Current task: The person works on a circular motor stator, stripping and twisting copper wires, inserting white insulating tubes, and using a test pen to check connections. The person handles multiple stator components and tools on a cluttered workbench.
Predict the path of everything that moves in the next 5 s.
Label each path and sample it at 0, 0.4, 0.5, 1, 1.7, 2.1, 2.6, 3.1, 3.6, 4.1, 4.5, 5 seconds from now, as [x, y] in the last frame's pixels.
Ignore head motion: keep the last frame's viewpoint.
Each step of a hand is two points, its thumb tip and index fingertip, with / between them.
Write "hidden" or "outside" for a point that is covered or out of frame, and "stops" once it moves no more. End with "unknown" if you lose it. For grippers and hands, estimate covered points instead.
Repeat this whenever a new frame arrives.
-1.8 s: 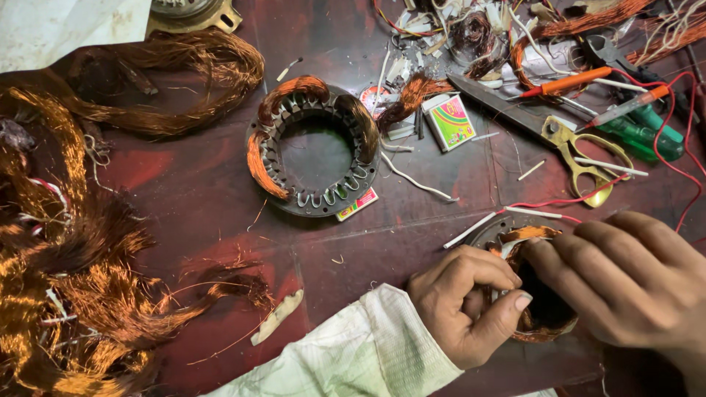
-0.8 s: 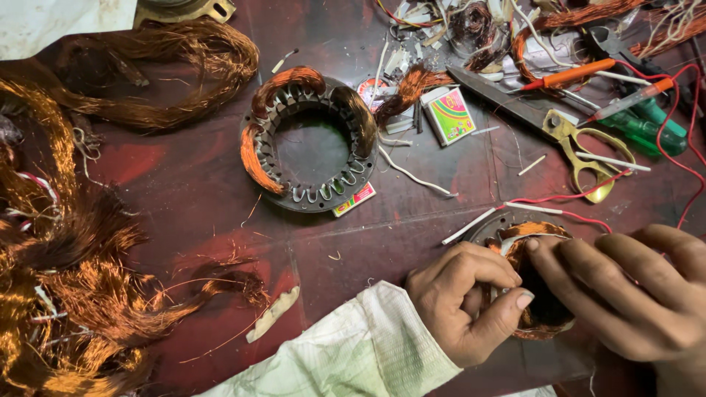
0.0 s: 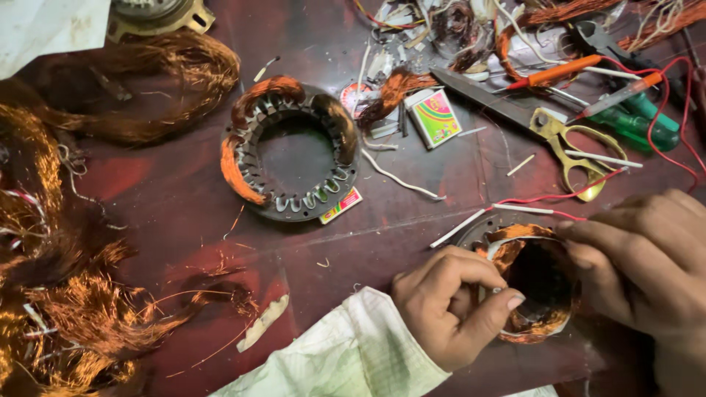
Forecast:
motor stator with full copper windings and leads: [518, 278] [551, 280] [552, 274] [551, 269] [545, 270] [528, 266] [519, 272] [509, 274] [525, 265] [521, 276] [524, 274] [516, 278]
short white insulating tube: hidden hidden hidden [485, 273] [480, 291] [489, 305] [509, 297] [506, 270] [520, 272] [508, 291] [512, 288] [533, 273]
left hand: [517, 298]/[493, 281] [531, 282]/[520, 265] [523, 279]/[516, 258] [505, 273]/[501, 262] [516, 299]/[492, 249] [514, 348]/[495, 282] [480, 344]/[488, 325] [470, 345]/[492, 331] [489, 291]/[507, 271] [507, 261]/[523, 241] [509, 260]/[523, 240] [518, 294]/[532, 280]
right hand: [556, 240]/[566, 222] [569, 170]/[564, 166] [564, 181]/[561, 172] [550, 245]/[540, 227] [542, 239]/[538, 216] [559, 316]/[534, 293] [538, 299]/[524, 309] [534, 285]/[504, 294] [532, 310]/[521, 294] [544, 312]/[513, 307] [542, 316]/[514, 309] [531, 328]/[528, 319]

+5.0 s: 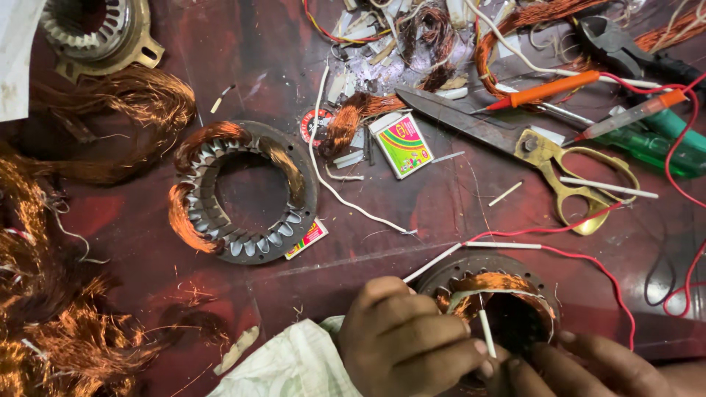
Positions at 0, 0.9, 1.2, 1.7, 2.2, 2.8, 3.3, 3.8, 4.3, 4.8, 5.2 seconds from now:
motor stator with full copper windings and leads: [489, 320] [485, 318] [484, 319] [486, 318] [487, 324] [486, 328] [488, 338] [482, 336] [482, 333] [478, 335] [488, 342]
short white insulating tube: [487, 333] [483, 312] [476, 304] [481, 305] [479, 314] [488, 297] [483, 300] [465, 299] [461, 300] [463, 297] [463, 306]
left hand: [474, 350]/[479, 346] [473, 351]/[480, 330] [472, 335]/[473, 320] [475, 336]/[481, 323] [466, 333]/[468, 314] [476, 359]/[466, 356] [460, 334]/[444, 324] [456, 327]/[442, 300] [468, 346]/[431, 326] [450, 339]/[424, 314] [446, 336]/[426, 311]
right hand: [514, 366]/[507, 358] [512, 361]/[496, 362] [527, 368]/[496, 363] [533, 367]/[496, 363] [501, 362]/[475, 364] [507, 343]/[491, 316] [499, 315]/[502, 293] [495, 328]/[472, 308] [501, 333]/[477, 308] [499, 323]/[482, 306] [585, 280]/[591, 272]

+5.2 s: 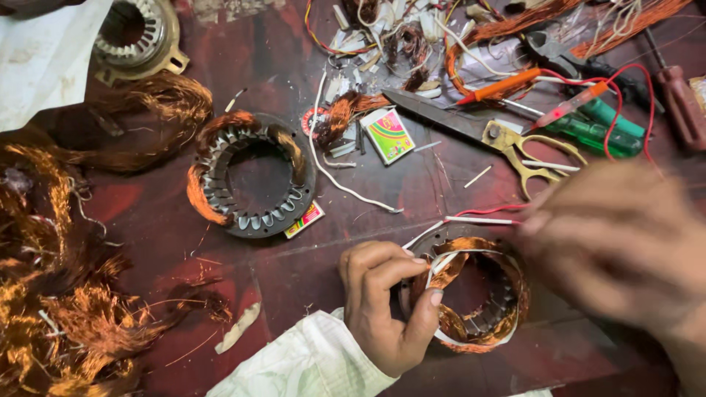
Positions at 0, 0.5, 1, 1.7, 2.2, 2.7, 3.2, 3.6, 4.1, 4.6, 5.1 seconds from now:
test pen with orange probes and red lead: [535, 95] [535, 95] [614, 48] [560, 68] stops
left hand: [431, 290]/[414, 262] [433, 289]/[419, 261] [430, 292]/[420, 265] [440, 298]/[420, 257] [460, 301]/[419, 251] [460, 297]/[421, 251] [459, 299]/[427, 260] [466, 300]/[430, 269] [449, 292]/[422, 245] [393, 278]/[392, 225] [391, 272]/[389, 228]
right hand: [537, 227]/[539, 213] [603, 116]/[614, 89] [657, 76]/[661, 60] [479, 284]/[466, 223] [473, 277]/[436, 231] [454, 267]/[446, 245] [463, 270]/[445, 249] [478, 294]/[450, 255] [481, 282]/[444, 256] [463, 289]/[442, 270] [462, 292]/[434, 269]

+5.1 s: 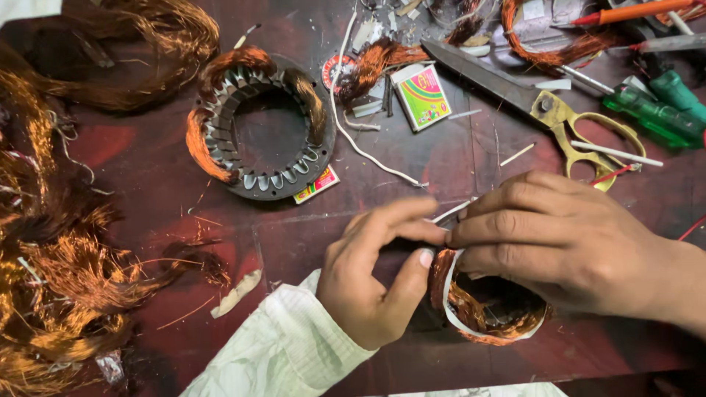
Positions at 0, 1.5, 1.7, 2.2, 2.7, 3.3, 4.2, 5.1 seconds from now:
motor stator with full copper windings and leads: [488, 281] [488, 283] [481, 283] [487, 283] [492, 274] [485, 272] [477, 274] [453, 249]
left hand: [414, 254]/[418, 204] [471, 320]/[455, 297] [474, 331]/[446, 293] [477, 337]/[470, 300] [454, 367]/[490, 300] [464, 348]/[464, 309] [439, 342]/[449, 307] [448, 355]/[474, 292]
right hand: [492, 283]/[465, 256] [494, 278]/[481, 249] [516, 288]/[476, 249] [493, 282]/[486, 261] [530, 299]/[530, 250] [486, 350]/[502, 309] [557, 380]/[545, 297] [533, 332]/[508, 276]

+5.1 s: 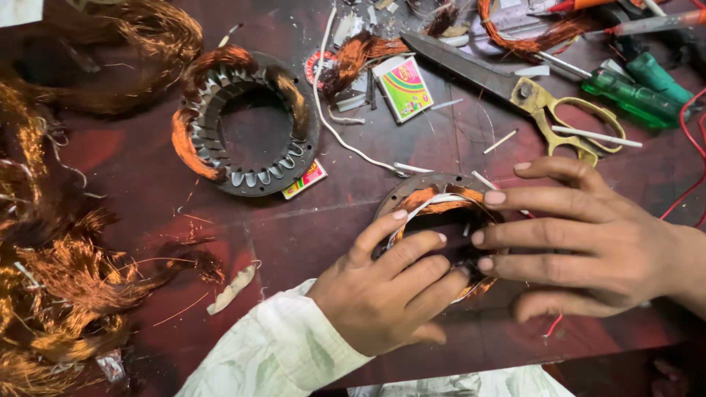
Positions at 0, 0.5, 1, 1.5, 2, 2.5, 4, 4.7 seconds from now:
left hand: [436, 341]/[460, 278] [409, 357]/[468, 347] [409, 341]/[468, 288] [417, 336]/[468, 285] [437, 320]/[466, 289] [440, 326]/[452, 321] [446, 299]/[424, 292] [460, 314]/[432, 294]
right hand: [517, 316]/[491, 261] [561, 221]/[563, 214] [524, 359]/[502, 346] [613, 191]/[606, 179] [643, 169]/[618, 169] [671, 223]/[661, 237] [565, 283]/[533, 245] [539, 270]/[566, 258]

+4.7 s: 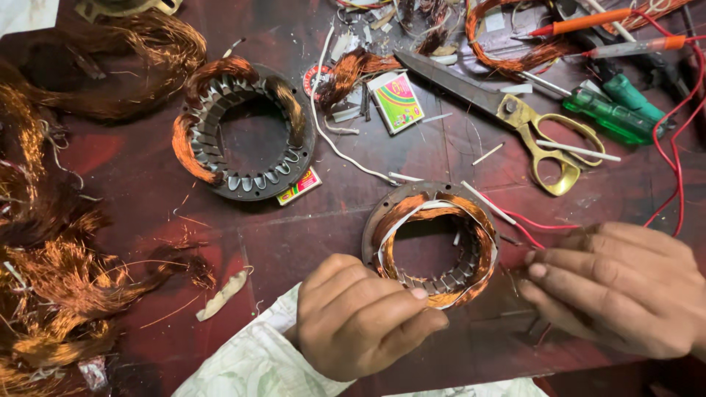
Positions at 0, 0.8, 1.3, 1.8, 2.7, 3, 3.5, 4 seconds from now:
left hand: [444, 319]/[415, 297] [473, 348]/[483, 299] [463, 330]/[465, 321] [470, 314]/[478, 301] [477, 335]/[467, 337] [435, 313]/[413, 314] [369, 266]/[346, 259] [277, 225]/[256, 210]
right hand: [519, 276]/[541, 263] [512, 297]/[522, 284] [511, 306]/[498, 288] [518, 295]/[507, 282] outside outside outside outside

